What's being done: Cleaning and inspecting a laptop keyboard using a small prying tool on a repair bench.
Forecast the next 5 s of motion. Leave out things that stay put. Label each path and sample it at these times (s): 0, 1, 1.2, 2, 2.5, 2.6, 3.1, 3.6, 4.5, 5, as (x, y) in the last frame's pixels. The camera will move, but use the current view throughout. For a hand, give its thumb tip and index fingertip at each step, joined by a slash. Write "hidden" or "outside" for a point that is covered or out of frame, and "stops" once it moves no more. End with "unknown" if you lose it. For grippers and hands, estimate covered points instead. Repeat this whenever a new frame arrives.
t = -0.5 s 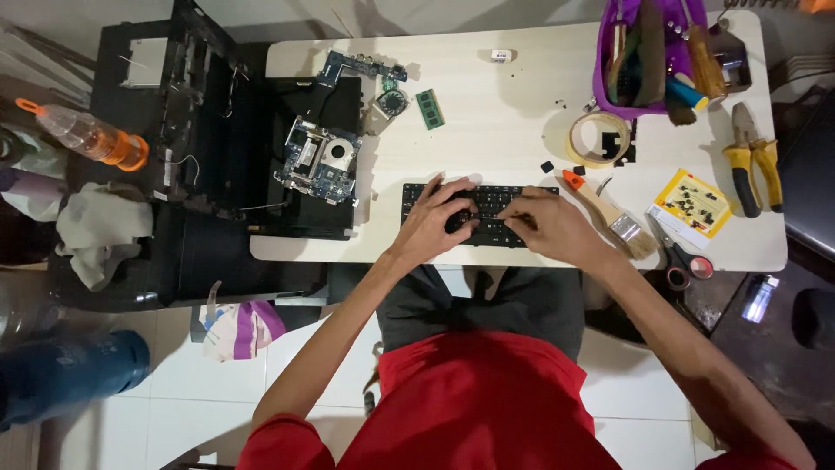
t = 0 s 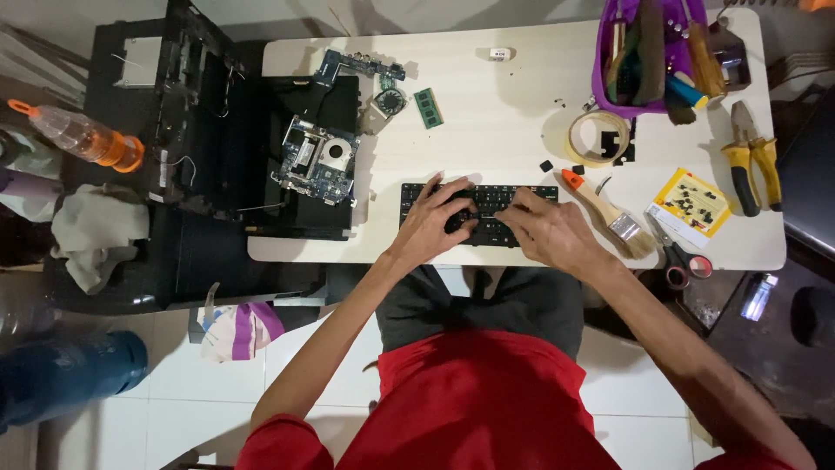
thin metal prying tool: (494, 218) (555, 236) (566, 240) (503, 154) (493, 159) (511, 179) (523, 222) stops
left hand: (475, 222)/(474, 209) (488, 252)/(480, 180) (486, 248)/(476, 174) (468, 234)/(440, 195) (481, 219)/(487, 208) (481, 220)/(488, 212) (491, 219)/(489, 214) (494, 218)/(489, 212) stops
right hand: (510, 221)/(507, 223) (545, 240)/(548, 234) (547, 238)/(559, 247) (491, 164)/(500, 164) (495, 176)/(498, 158) (522, 193)/(519, 182) (534, 228)/(532, 226) stops

